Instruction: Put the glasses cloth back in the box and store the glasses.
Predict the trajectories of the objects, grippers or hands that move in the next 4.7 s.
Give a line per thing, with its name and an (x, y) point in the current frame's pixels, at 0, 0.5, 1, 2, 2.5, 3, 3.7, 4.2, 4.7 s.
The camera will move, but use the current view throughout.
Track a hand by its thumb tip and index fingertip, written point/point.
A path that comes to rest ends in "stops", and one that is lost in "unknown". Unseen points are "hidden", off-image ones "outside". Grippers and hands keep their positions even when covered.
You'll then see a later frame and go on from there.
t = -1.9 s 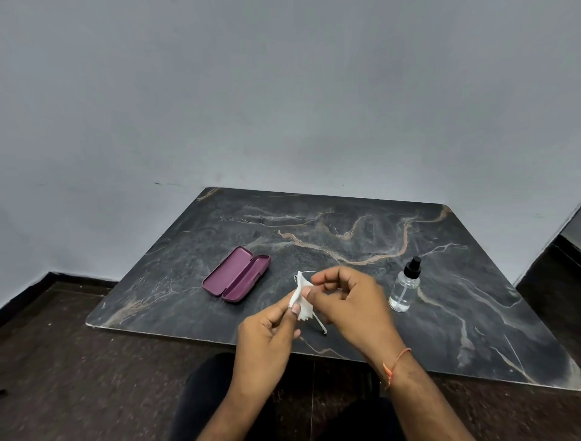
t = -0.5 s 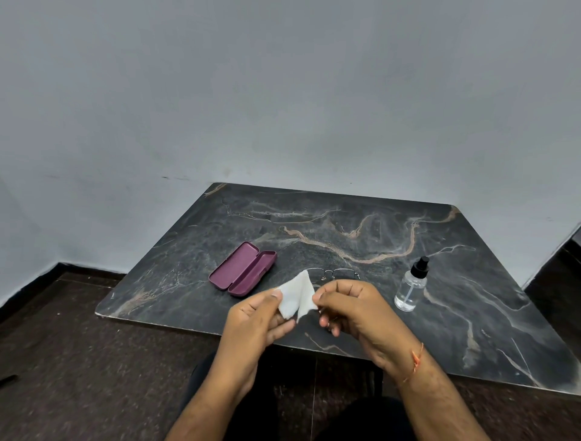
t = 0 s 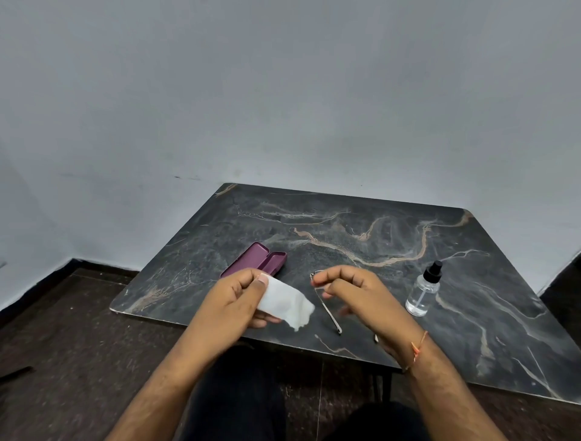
white cleaning cloth: (284, 302) (258, 277) (252, 251) (245, 263) (247, 266) (251, 269) (260, 270) stops
purple glasses case: (255, 262) (255, 262) (255, 262) (252, 267) (255, 267) (258, 268) stops
thin metal-framed eyeglasses: (329, 300) (329, 300) (329, 300) (329, 300) (329, 300) (329, 300) (329, 300) (329, 300) (345, 281)
left hand: (261, 276)/(278, 288) (232, 261)/(247, 268) (237, 268)/(241, 268) (241, 287)/(239, 295) (244, 280)/(235, 287) (246, 284)/(235, 285) (247, 268)/(235, 269) (305, 286)/(311, 274) (315, 285)/(316, 280)
right hand: (326, 286)/(315, 281) (279, 292)/(277, 287) (284, 251)/(282, 254) (273, 264)/(280, 259) (274, 265)/(283, 255) (279, 268)/(287, 256) (297, 256)/(301, 252) (376, 289)/(368, 279) (383, 308)/(368, 300)

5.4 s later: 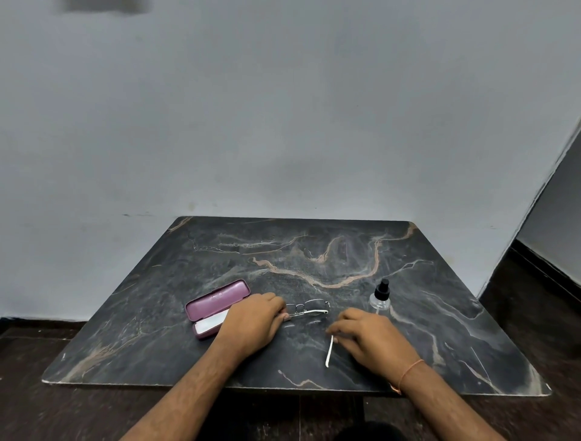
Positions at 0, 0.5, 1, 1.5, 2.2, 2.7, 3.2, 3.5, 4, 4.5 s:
white cleaning cloth: (212, 322) (212, 322) (212, 322) (212, 322) (212, 322) (228, 314) (241, 317) (280, 327) stops
purple glasses case: (218, 307) (218, 307) (218, 307) (218, 307) (218, 307) (226, 306) (239, 306) (281, 314) stops
thin metal-framed eyeglasses: (306, 310) (307, 313) (307, 316) (308, 313) (306, 320) (307, 316) (314, 316) (316, 317) (294, 323) (287, 329)
left hand: (289, 307)/(284, 307) (292, 313)/(285, 313) (298, 318)/(289, 316) (297, 303)/(287, 326) (294, 287)/(307, 312) (231, 313)/(204, 278) (224, 320)/(211, 293) (260, 339)/(256, 296) (269, 342)/(263, 295) (269, 340)/(262, 293)
right hand: (333, 335)/(326, 331) (314, 331)/(310, 327) (310, 329)/(306, 322) (308, 325)/(305, 317) (304, 309)/(315, 323) (309, 317)/(314, 322) (317, 314)/(317, 316) (316, 317)/(317, 313) (305, 317)/(296, 311) (296, 320)/(284, 317)

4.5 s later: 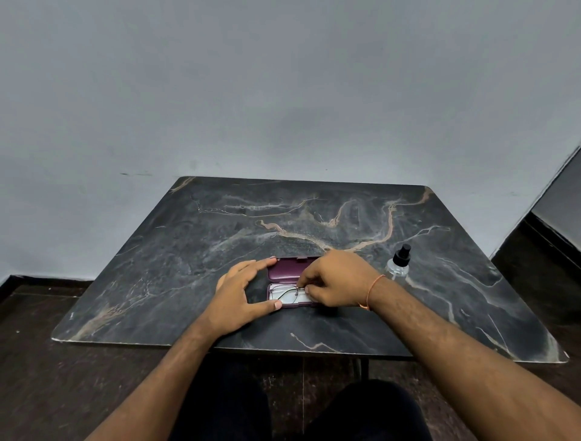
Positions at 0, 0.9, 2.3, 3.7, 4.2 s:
purple glasses case: (294, 282) (301, 280) (300, 288) (310, 284) (313, 283)
left hand: (282, 303)/(274, 256) (282, 302)/(274, 256) (280, 297)/(279, 283) (278, 282)/(278, 269) (277, 292)/(270, 267)
right hand: (310, 284)/(296, 281) (318, 281)/(310, 280) (321, 296)/(321, 288) (327, 292)/(332, 266) (328, 294)/(338, 259)

